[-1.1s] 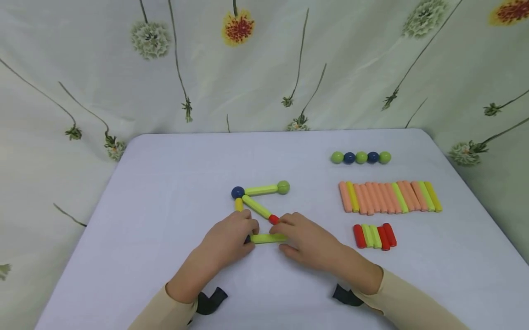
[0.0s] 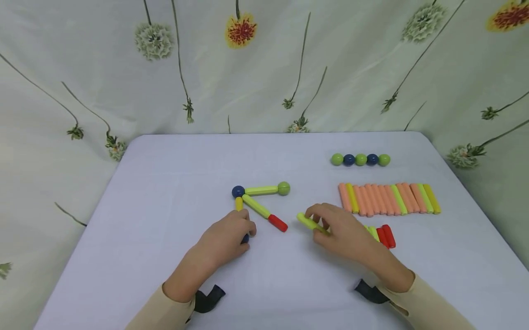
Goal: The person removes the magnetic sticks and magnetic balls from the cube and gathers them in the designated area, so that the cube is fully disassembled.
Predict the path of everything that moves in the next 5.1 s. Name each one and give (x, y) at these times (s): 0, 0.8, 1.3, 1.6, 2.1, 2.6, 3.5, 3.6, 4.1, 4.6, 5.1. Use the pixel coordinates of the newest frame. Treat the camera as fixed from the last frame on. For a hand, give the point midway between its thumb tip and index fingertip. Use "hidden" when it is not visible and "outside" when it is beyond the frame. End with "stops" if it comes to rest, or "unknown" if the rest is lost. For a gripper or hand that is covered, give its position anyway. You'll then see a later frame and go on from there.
long lime green magnetic stick: (313, 225) (421, 193) (441, 197) stops
short red magnetic stick: (278, 223) (278, 223) (278, 223) (278, 223) (278, 223) (278, 223) (278, 223) (281, 222) (317, 213) (363, 215) (398, 218)
right hand: (300, 225) (411, 188) (433, 192) (432, 191) (383, 180) (302, 207) (263, 225) (266, 224) (303, 214) (349, 215) (381, 218)

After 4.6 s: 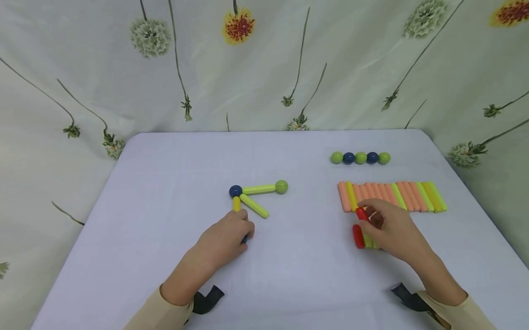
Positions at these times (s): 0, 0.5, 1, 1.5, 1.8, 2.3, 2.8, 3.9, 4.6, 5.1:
short red magnetic stick: (362, 214) (398, 217) (397, 229) stops
long lime green magnetic stick: (255, 205) (255, 205) (255, 205) (255, 205) (255, 205) (255, 205) (251, 205) (344, 187) (440, 184) (440, 188)
left hand: (236, 244) (236, 244) (236, 244) (237, 244) (237, 231) (225, 187) (231, 189) stops
right hand: (348, 214) (381, 218) (383, 222) (379, 215) (347, 210) (273, 210) (240, 206) (333, 189) (427, 186) (431, 191)

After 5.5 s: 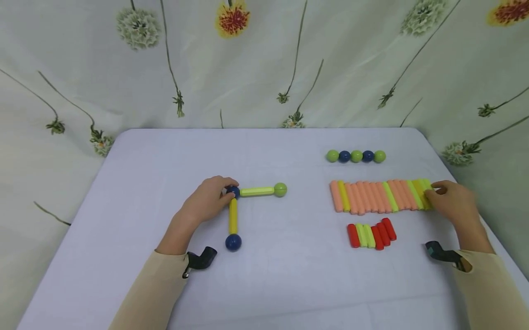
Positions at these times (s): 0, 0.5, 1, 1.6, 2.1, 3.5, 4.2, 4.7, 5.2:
green magnetic ball: (280, 190) (280, 190) (280, 190) (278, 194) (299, 185) (318, 156) stops
long lime green magnetic stick: (257, 192) (257, 192) (257, 192) (257, 192) (257, 192) (257, 192) (257, 192) (253, 201) (256, 211)
row of pink, yellow and green sticks: (377, 197) (357, 198) stops
right hand: (420, 189) (403, 183) (303, 181) (266, 194) (284, 186) (306, 157) (304, 157) (247, 203) (251, 209)

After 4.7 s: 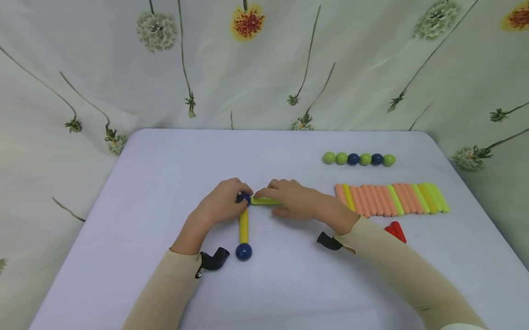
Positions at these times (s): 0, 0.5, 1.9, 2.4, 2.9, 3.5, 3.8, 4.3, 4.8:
long lime green magnetic stick: (266, 201) (269, 209) (446, 188) (437, 191) (423, 190) stops
dark blue magnetic ball: (244, 251) (244, 251) (244, 251) (244, 251) (244, 251) (260, 252) (275, 251) (279, 255) (299, 223)
dark blue magnetic ball: (244, 199) (243, 198) (245, 199) (244, 198) (245, 198) (247, 201) (249, 204) (249, 213) (244, 210)
long yellow magnetic stick: (244, 225) (244, 225) (244, 225) (244, 225) (244, 225) (253, 227) (261, 229) (261, 229) (256, 225)
row of pink, yellow and green sticks: (383, 201) (383, 201) (383, 201) (390, 199) (374, 199) (365, 205) stops
left hand: (239, 198) (239, 198) (239, 198) (240, 198) (239, 197) (242, 202) (246, 207) (247, 224) (242, 219)
right hand: (257, 203) (261, 209) (438, 189) (430, 191) (413, 190) (362, 187) (292, 228) (262, 259) (281, 225)

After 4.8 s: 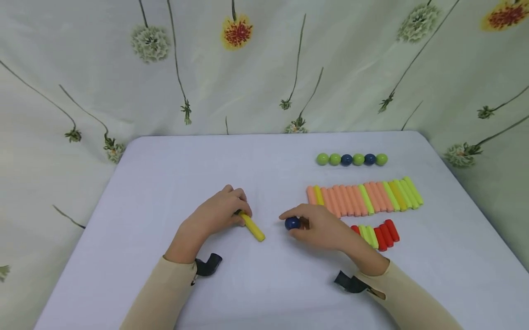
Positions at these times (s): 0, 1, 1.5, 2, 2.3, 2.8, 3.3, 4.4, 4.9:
dark blue magnetic ball: (293, 223) (307, 155) stops
dark blue magnetic ball: (239, 212) (237, 210) (235, 210) (240, 207) (242, 201) (255, 201) (270, 205) (391, 145) (394, 157)
long yellow magnetic stick: (252, 227) (253, 226) (252, 225) (255, 224) (257, 223) (251, 226) (259, 232) (261, 217) (260, 219)
left hand: (237, 221) (237, 220) (236, 220) (241, 211) (232, 206) (243, 218) (253, 222) stops
right hand: (275, 226) (296, 157) (295, 160) (299, 156) (292, 165) (261, 197) (255, 208) (376, 144) (384, 156)

